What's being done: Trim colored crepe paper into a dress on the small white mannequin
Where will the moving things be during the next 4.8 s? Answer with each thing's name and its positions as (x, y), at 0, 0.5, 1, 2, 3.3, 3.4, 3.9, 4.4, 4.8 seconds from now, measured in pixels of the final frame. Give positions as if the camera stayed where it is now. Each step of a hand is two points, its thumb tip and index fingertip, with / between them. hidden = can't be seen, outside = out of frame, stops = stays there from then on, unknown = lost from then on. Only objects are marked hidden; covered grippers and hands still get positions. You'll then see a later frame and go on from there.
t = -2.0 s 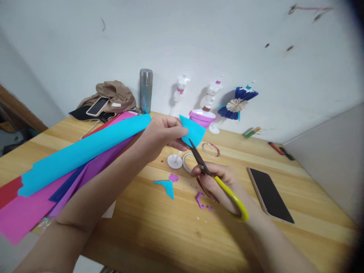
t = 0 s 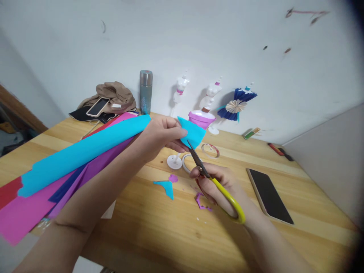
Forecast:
left hand: (189, 133)/(182, 138) (192, 135)/(184, 140) (191, 136)/(184, 142) stops

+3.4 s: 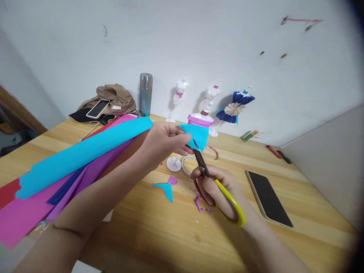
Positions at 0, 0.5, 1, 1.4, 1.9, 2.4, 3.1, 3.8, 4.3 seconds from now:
left hand: (191, 138)/(189, 144) (191, 138)/(189, 144) (191, 141)/(186, 144) (191, 141)/(187, 144) (190, 142)/(188, 145) (192, 142)/(187, 146) (193, 142)/(186, 144) (196, 140)/(188, 147) (196, 147)/(188, 151)

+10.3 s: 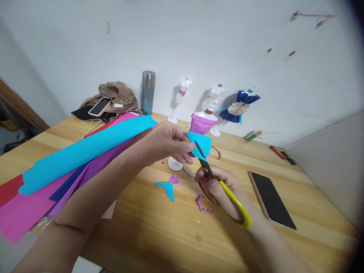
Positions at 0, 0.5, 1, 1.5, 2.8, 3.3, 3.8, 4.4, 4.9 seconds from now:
small turquoise crepe paper piece: (200, 144) (198, 147) (201, 144) (201, 141) (199, 141) (199, 140) (200, 140) (196, 140) (192, 143)
left hand: (196, 150)/(193, 156) (201, 151)/(191, 151) (193, 143)/(189, 149) (189, 147)/(190, 151) (190, 146)/(191, 150) (191, 148)/(192, 153) (191, 148)/(192, 154) (195, 149)/(191, 155) (191, 152)/(193, 156)
right hand: (203, 178)/(196, 185) (196, 175)/(197, 185) (197, 175)/(195, 183) (202, 175)/(194, 182) stops

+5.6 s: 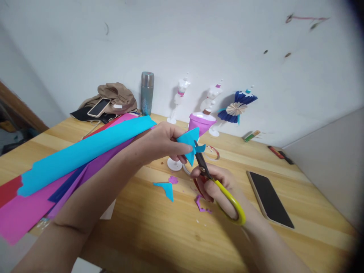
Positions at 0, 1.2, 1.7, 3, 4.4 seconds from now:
small turquoise crepe paper piece: (191, 143) (195, 148) (196, 148) (199, 151) (199, 152)
left hand: (190, 153)/(192, 157) (194, 156)/(200, 164) (192, 157)/(197, 164) (198, 159)/(202, 167) (198, 156)/(200, 167)
right hand: (194, 180)/(191, 180) (201, 174)/(186, 175) (202, 179)/(185, 175) (204, 174)/(186, 175) (205, 176)/(189, 179)

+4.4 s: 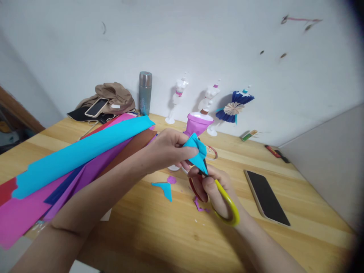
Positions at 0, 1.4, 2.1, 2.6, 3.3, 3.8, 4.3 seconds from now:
scissors with yellow and red handles: (208, 179) (208, 181) (208, 182) (208, 182) (210, 177) (168, 213) (162, 216)
small turquoise crepe paper piece: (197, 152) (197, 156) (197, 157) (198, 159) (189, 152) (176, 151) (184, 165)
left hand: (196, 156)/(197, 167) (191, 154)/(192, 166) (194, 155)/(193, 166) (195, 158)/(192, 168) (190, 149)/(187, 158) (174, 148)/(172, 158) (181, 162)/(176, 170)
right hand: (202, 176)/(187, 179) (198, 177)/(185, 179) (200, 178)/(189, 185) (202, 178)/(187, 183) (211, 173)/(191, 178) (165, 222)/(159, 202) (158, 222)/(158, 201)

